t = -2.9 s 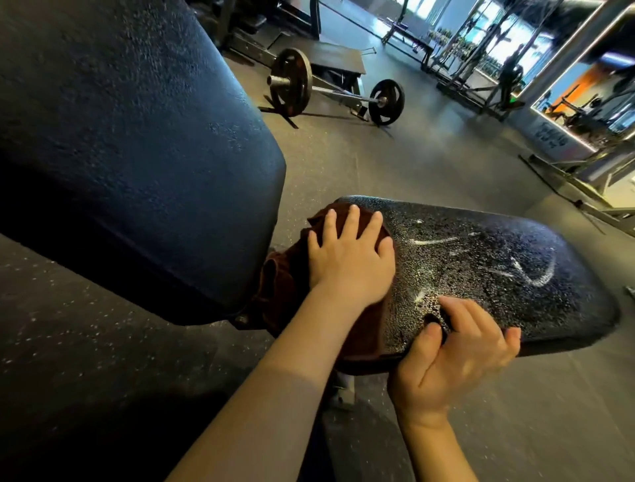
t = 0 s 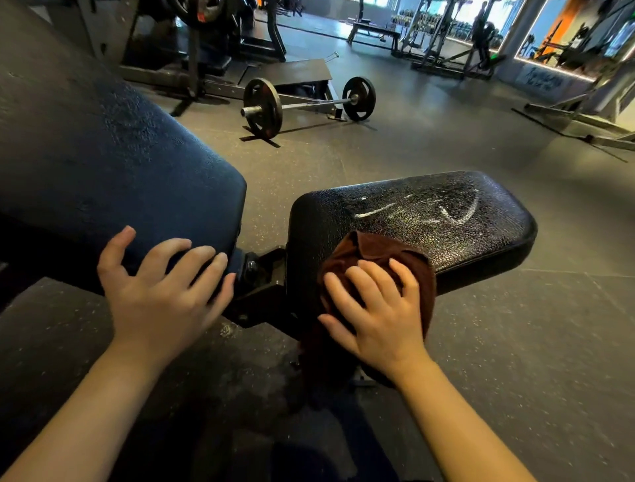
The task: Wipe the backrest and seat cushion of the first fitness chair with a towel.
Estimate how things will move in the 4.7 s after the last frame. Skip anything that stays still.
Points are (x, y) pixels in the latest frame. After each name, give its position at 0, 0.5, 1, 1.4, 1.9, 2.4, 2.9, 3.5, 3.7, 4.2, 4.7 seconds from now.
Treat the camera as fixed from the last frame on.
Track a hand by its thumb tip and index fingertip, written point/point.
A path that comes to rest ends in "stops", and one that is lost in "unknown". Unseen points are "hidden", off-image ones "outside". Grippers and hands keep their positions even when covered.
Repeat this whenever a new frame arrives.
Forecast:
brown towel: (375, 288) (429, 270) (382, 286) (392, 282) (473, 253) (420, 279) (485, 250) (506, 231) (488, 250) (512, 229) (487, 213)
right hand: (321, 303)/(333, 272) (376, 280)/(389, 259) (346, 306)/(353, 277) (345, 301)/(354, 274) (413, 271)/(421, 254) (392, 287)/(397, 267) (505, 229)/(495, 219) (469, 168)/(454, 169) (498, 197)/(495, 186) (458, 163)/(442, 181) (420, 166)/(438, 190)

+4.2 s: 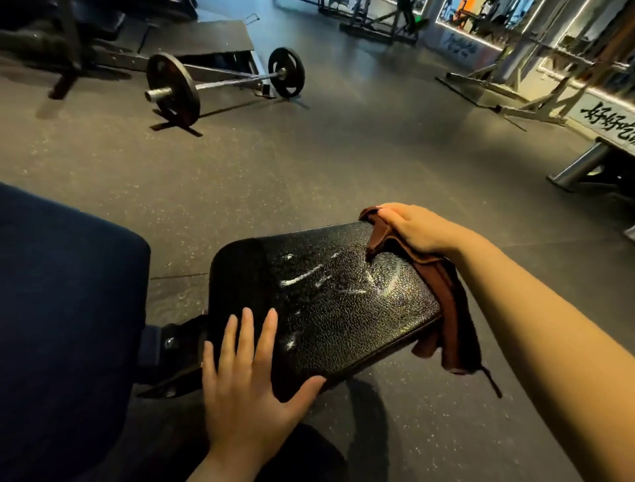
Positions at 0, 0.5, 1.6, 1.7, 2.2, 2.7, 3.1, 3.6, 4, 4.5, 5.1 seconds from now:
brown towel: (432, 278) (409, 266) (266, 276) (280, 277) (381, 250) (294, 268) (369, 245) (415, 281) (401, 275) (392, 255) (383, 253)
left hand: (318, 362)/(274, 309) (327, 355)/(238, 279) (336, 354)/(236, 275) (336, 357)/(237, 281) (334, 352)/(234, 279) (336, 358)/(239, 274) (328, 364)/(216, 326) (348, 371)/(227, 336) (346, 372)/(229, 341) (350, 369)/(232, 340) (349, 367)/(230, 339)
right hand: (381, 210)/(367, 225) (344, 212)/(365, 234) (197, 248)/(222, 258) (219, 254)/(232, 253) (311, 238)/(319, 245) (229, 254)/(239, 252) (355, 229)/(340, 221) (410, 273)/(422, 242) (375, 215)/(376, 201) (366, 309)/(358, 272) (357, 304)/(353, 264)

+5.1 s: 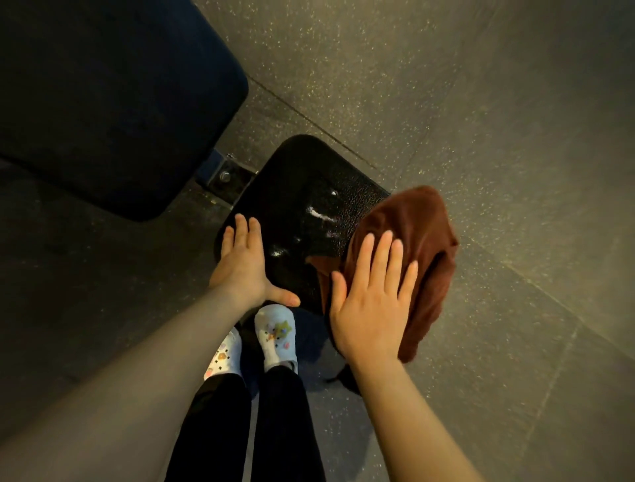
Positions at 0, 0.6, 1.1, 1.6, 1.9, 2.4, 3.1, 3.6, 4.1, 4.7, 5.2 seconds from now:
brown towel: (402, 260) (381, 285) (376, 267) (374, 266) (371, 264) (387, 271) (376, 271) (365, 278) (353, 250) (327, 240) (297, 252)
left hand: (297, 300)/(251, 214) (298, 298)/(253, 212) (295, 304)/(251, 216) (294, 302)/(253, 215) (302, 300)/(257, 214) (114, 210)/(152, 167) (118, 203)/(153, 157) (117, 199)/(152, 163) (122, 196)/(154, 160) (132, 191)/(160, 153) (129, 187)/(156, 148)
right hand: (340, 274)/(374, 244) (394, 220)/(424, 199) (397, 223)/(420, 212) (396, 223)/(418, 211) (399, 228)/(430, 214) (354, 247)/(393, 231) (337, 239)/(372, 219) (306, 273)/(343, 256) (323, 173)/(356, 157) (283, 195)/(303, 174) (242, 245)/(263, 221)

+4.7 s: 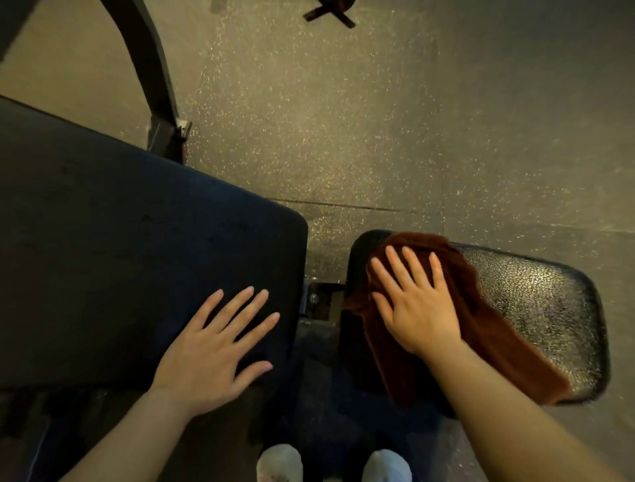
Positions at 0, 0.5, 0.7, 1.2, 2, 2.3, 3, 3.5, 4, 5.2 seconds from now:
brown towel: (442, 316) (420, 342) (420, 333) (409, 292) (418, 274) (416, 338) (429, 286) (432, 288) (412, 289) (393, 308)
right hand: (379, 295)/(382, 266) (369, 360)/(371, 325) (374, 327)/(369, 302) (356, 295)/(366, 260) (384, 252)/(388, 225) (361, 370)/(370, 319) (409, 275)/(424, 245) (358, 301)/(358, 253) (338, 285)/(351, 246) (340, 293)/(341, 258)

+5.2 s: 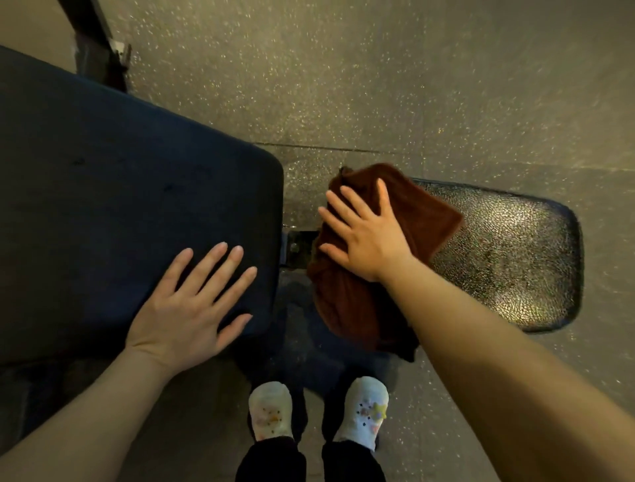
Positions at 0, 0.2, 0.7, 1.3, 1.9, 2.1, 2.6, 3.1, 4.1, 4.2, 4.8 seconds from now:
brown towel: (377, 253) (381, 252) (478, 269) (401, 275) (403, 252) (457, 263) (430, 284) (399, 209) (520, 280) (501, 294) hidden
left hand: (244, 305)/(243, 258) (241, 306)/(242, 259) (244, 310)/(239, 260) (243, 307)/(241, 260) (243, 308)/(243, 261) (246, 312)/(244, 263) (249, 315)/(243, 267) (246, 313)/(243, 263) (248, 307)/(247, 263) (258, 307)/(260, 260) unknown
right hand: (322, 241)/(321, 203) (350, 207)/(353, 170) (474, 243)/(497, 205) (326, 284)/(335, 246) (388, 211)/(401, 172) (451, 222)/(471, 183) (339, 315)/(359, 252) (361, 203)/(371, 163) (479, 285)/(508, 251) (446, 322)/(464, 285) unknown

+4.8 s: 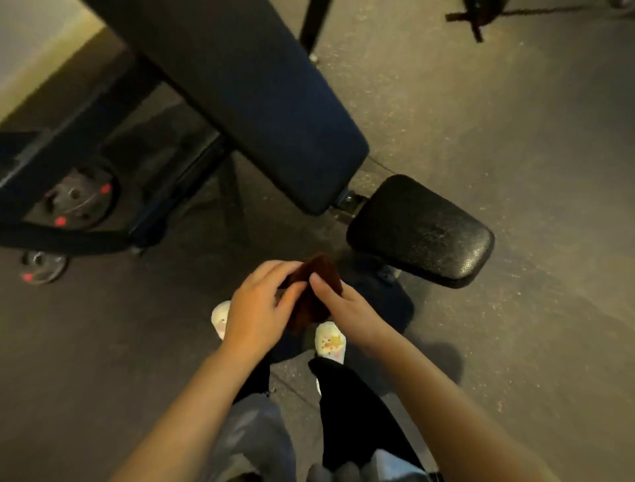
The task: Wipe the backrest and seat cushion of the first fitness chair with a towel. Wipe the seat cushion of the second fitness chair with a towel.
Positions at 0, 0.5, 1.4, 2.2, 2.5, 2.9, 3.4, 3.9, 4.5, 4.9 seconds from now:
brown towel: (313, 288) outside outside outside outside outside outside outside outside outside
left hand: (305, 278)/(306, 263) outside unknown
right hand: (307, 276)/(297, 285) outside/(23, 451) outside outside outside outside outside outside outside outside

